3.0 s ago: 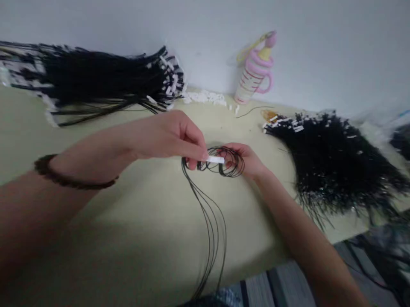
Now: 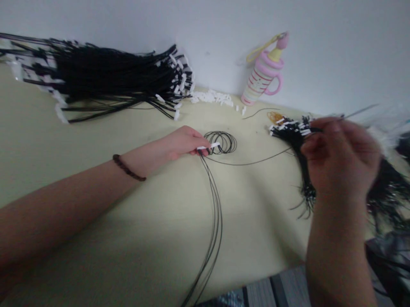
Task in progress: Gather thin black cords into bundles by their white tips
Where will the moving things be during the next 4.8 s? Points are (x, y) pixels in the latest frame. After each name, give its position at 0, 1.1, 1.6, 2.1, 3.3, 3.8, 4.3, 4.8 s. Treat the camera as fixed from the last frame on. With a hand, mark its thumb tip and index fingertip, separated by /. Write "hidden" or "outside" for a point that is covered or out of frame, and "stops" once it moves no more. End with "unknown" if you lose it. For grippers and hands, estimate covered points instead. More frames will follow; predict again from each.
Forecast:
black cord bundle with white connectors: (213, 151) (213, 150) (214, 149) (215, 151) (225, 169) (219, 152) stops
left hand: (211, 149)/(210, 153) (211, 146)/(212, 150) (212, 145)/(212, 150) (215, 147)/(214, 153) (220, 171)/(216, 176) (216, 151)/(215, 156) (216, 149)/(214, 155) (214, 148)/(213, 153)
right hand: (327, 126)/(323, 124) (216, 158)/(213, 163) (219, 156)/(213, 162) (220, 156)/(215, 163) (251, 138)/(247, 137) (213, 168)/(212, 177) (253, 163)/(246, 152) (286, 133)/(285, 132)

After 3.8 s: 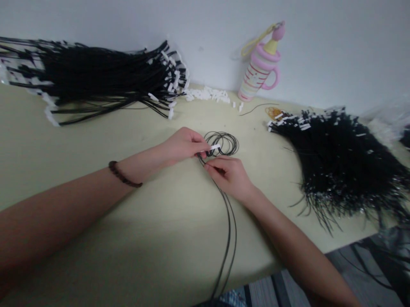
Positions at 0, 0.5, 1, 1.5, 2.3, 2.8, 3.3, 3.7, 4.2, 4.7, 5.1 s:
black cord bundle with white connectors: (215, 150) (214, 150) (214, 150) (213, 148) (215, 146) (217, 148) (217, 149) (218, 149) (211, 148) (213, 149) (210, 143)
left hand: (212, 149)/(210, 155) (211, 148)/(210, 153) (210, 146)/(208, 151) (210, 145)/(209, 150) (213, 143)/(213, 149) (216, 148)/(213, 155) (216, 149)/(214, 157) (216, 149)/(215, 156) (203, 128)/(199, 136) (205, 151)/(200, 159) (207, 143)/(205, 148)
right hand: (209, 167)/(208, 176) (248, 160)/(240, 149) (283, 128)/(282, 127) (216, 156)/(214, 163) (218, 155)/(217, 163) (219, 156)/(215, 161) (217, 158)/(212, 164) (218, 157)/(212, 162) (224, 159)/(220, 157) (243, 112)/(238, 110) (207, 165)/(202, 167)

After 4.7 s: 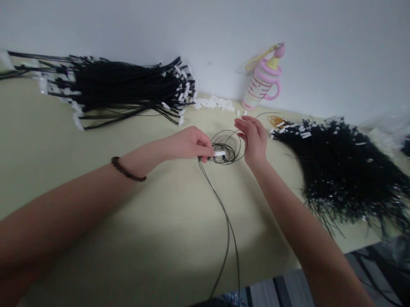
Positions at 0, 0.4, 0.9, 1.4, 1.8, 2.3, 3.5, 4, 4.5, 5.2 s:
black cord bundle with white connectors: (219, 153) (217, 148) (217, 149) (216, 147) (217, 145) (218, 145) (221, 148) (222, 148) (222, 147) (231, 170)
left hand: (213, 155)/(208, 162) (214, 148)/(212, 153) (214, 148)/(211, 152) (213, 144)/(212, 149) (213, 143)/(213, 148) (214, 145)/(212, 150) (218, 148)/(216, 155) (219, 150)/(216, 157) (218, 153)/(216, 158) (215, 174)/(211, 177)
right hand: (247, 121)/(243, 118) (214, 168)/(209, 170) (206, 167)/(203, 172) (266, 171)/(261, 166) (284, 138)/(277, 137) (218, 158)/(214, 162) (221, 157)/(216, 162) (219, 158)/(214, 161) (219, 158)/(214, 162) (237, 161)/(233, 150)

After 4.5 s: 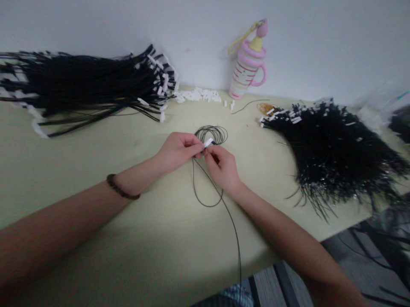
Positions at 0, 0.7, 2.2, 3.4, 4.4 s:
black cord bundle with white connectors: (209, 142) (219, 165) (204, 142) (206, 143) (208, 144)
left hand: (204, 148)/(203, 153) (200, 172)/(196, 176) (202, 144)/(198, 150) (203, 147)/(202, 152) (206, 148)/(203, 156)
right hand: (206, 154)/(202, 159) (226, 155)/(221, 144) (207, 154)/(205, 159) stops

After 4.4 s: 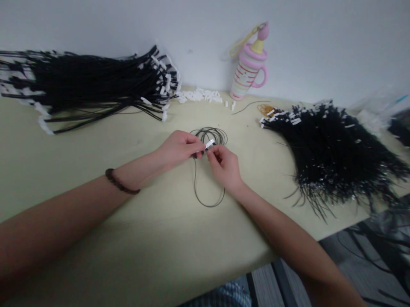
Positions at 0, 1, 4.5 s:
black cord bundle with white connectors: (209, 143) (228, 189) hidden
left hand: (206, 147)/(204, 154) (198, 141)/(195, 150) (182, 89)/(191, 107)
right hand: (209, 153)/(208, 156) (221, 157)/(214, 152) unknown

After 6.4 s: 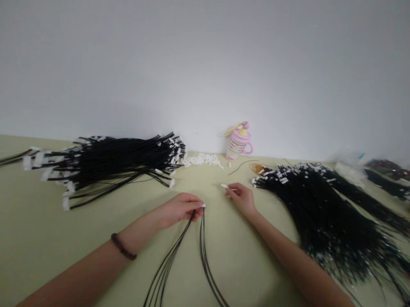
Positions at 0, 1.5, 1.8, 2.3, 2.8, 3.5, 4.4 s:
black cord bundle with white connectors: (192, 243) (195, 275) (194, 277) (194, 272) (194, 273) stops
small white plastic connector: (224, 186) (218, 220) (219, 220) (218, 211) (219, 212) (220, 212) (215, 209)
left hand: (206, 202)/(205, 207) (215, 220)/(215, 225) (215, 221)/(214, 226) (214, 213)/(213, 217) (213, 214)/(214, 219) (214, 213)/(210, 221) (209, 210)/(207, 213)
right hand: (226, 187)/(227, 188) (222, 225)/(221, 222) (221, 225)/(223, 218) (212, 219)/(209, 223) (212, 220)/(212, 227) (211, 222)/(210, 227) (300, 186)/(295, 188)

